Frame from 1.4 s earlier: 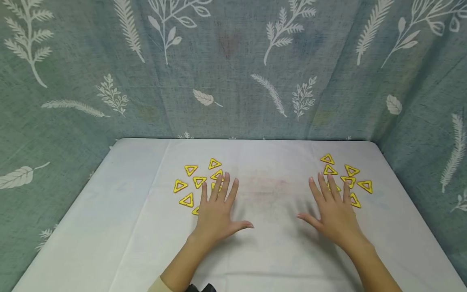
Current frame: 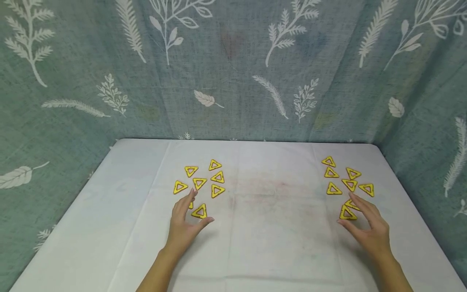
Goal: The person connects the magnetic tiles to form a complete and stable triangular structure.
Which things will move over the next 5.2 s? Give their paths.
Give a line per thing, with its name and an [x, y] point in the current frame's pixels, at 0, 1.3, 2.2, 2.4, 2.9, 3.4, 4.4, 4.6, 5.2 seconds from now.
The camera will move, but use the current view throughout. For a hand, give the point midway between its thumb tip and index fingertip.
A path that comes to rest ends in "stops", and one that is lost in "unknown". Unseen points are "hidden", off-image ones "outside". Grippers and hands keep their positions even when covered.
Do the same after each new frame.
yellow and red triangular magnetic tile: [200, 212] [202, 213] [208, 215] [210, 215] [221, 212] [233, 210] [250, 209] [255, 208] [262, 208]
yellow and red triangular magnetic tile: [347, 213] [347, 213] [332, 216] [328, 215] [319, 214] [308, 213] [288, 210] [284, 209] [277, 209]
left hand: [196, 205] [199, 213] [205, 216] [207, 216] [218, 213] [231, 210] [247, 210] [252, 209] [258, 209]
right hand: [335, 208] [332, 213] [318, 217] [314, 216] [305, 215] [294, 214] [275, 212] [270, 210] [264, 211]

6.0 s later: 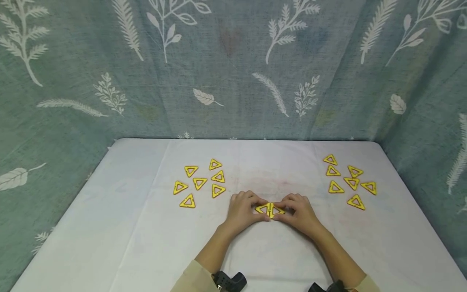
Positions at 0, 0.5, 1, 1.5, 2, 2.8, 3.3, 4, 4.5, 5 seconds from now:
yellow and red triangular magnetic tile: [356, 203] [356, 203] [356, 203] [356, 203] [356, 202] [344, 206] [330, 211] [315, 213] [301, 213] [289, 210]
right hand: [265, 211] [270, 208] [291, 205] [312, 206] [340, 202] [335, 205] [320, 209] [304, 211] [291, 212] [279, 211]

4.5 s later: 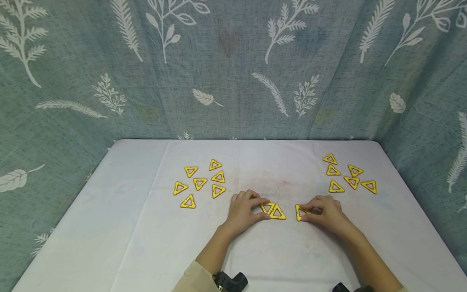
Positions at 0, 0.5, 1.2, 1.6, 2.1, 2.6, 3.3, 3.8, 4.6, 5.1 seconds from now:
yellow and red triangular magnetic tile: [301, 213] [290, 210] [286, 209] [284, 206] [283, 204] [282, 203] [283, 202] [281, 200] [279, 196] [276, 194]
yellow and red triangular magnetic tile: [336, 187] [336, 187] [336, 187] [336, 187] [336, 187] [335, 187] [330, 188] [322, 193] [305, 202] [292, 206]
right hand: [291, 212] [280, 210] [278, 208] [285, 204] [305, 200] [324, 190] [323, 188] [316, 194] [299, 203] [286, 208]

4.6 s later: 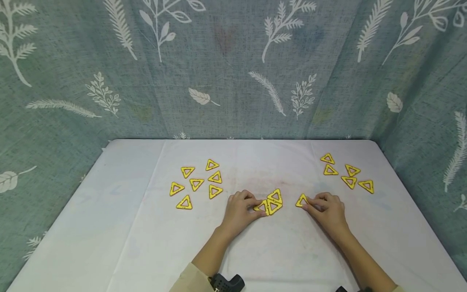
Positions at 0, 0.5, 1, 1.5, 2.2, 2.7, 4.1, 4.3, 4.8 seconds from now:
yellow and red triangular magnetic tile: [262, 208] [261, 207] [260, 206] [261, 207] [262, 223] [261, 225] [262, 223] [262, 224] [265, 225]
yellow and red triangular magnetic tile: [273, 207] [272, 205] [270, 204] [271, 206] [269, 215] stops
yellow and red triangular magnetic tile: [276, 196] [274, 194] [272, 193] [271, 192] [264, 203] [264, 204] [265, 205] [265, 206] [269, 209]
yellow and red triangular magnetic tile: [303, 202] [290, 206] [281, 209] [281, 208] [280, 215] [279, 217] [276, 211] stops
right hand: [296, 203] [283, 208] [274, 210] [274, 210] [273, 216] [272, 218] [267, 215] stops

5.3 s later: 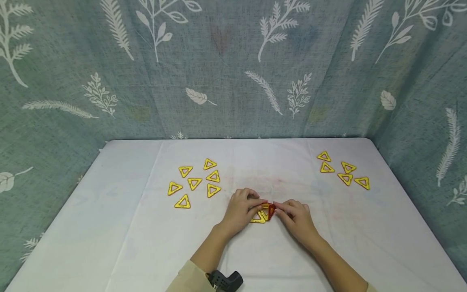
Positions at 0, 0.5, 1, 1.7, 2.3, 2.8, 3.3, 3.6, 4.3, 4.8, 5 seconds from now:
yellow and red triangular magnetic tile: [258, 217] [259, 219] [259, 211] [259, 209] [261, 210] [266, 212] [266, 210] [267, 207] [266, 203] [262, 192] [262, 187]
yellow and red triangular magnetic tile: [266, 213] [266, 214] [268, 212] [268, 210] [267, 211] [269, 213] [268, 211] [269, 208] [267, 204] [264, 192] [263, 188]
yellow and red triangular magnetic tile: [266, 205] [266, 206] [270, 207] [270, 205] [270, 206] [269, 209] [268, 206] [269, 204] [267, 199] [264, 189] [263, 185]
yellow and red triangular magnetic tile: [271, 211] [271, 213] [273, 213] [273, 211] [272, 213] [271, 214] [271, 211] [271, 208] [269, 203] [265, 192] [265, 187]
left hand: [256, 204] [257, 204] [255, 205] [249, 209] [253, 207] [257, 210] [257, 211] [258, 207] [254, 205] [249, 194] [249, 190]
right hand: [265, 207] [264, 208] [267, 211] [267, 210] [266, 211] [265, 214] [264, 213] [264, 212] [264, 207] [260, 196] [260, 191]

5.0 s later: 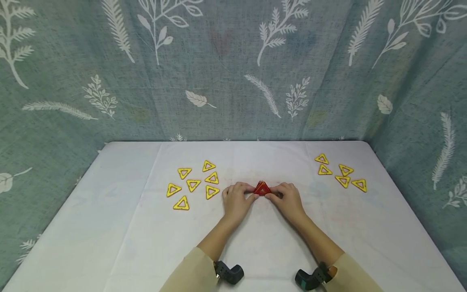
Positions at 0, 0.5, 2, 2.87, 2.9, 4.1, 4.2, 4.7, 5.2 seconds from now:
yellow and red triangular magnetic tile: [260, 189] [260, 176] [259, 158] stops
yellow and red triangular magnetic tile: [262, 190] [262, 177] [261, 159] stops
yellow and red triangular magnetic tile: [262, 187] [262, 174] [261, 156] stops
yellow and red triangular magnetic tile: [263, 189] [263, 176] [262, 158] stops
left hand: [248, 191] [247, 179] [242, 165] [225, 186] [224, 186] [174, 202] stops
right hand: [259, 193] [257, 180] [262, 160] [282, 179] [284, 179] [338, 183] [343, 182] [352, 182] [352, 186]

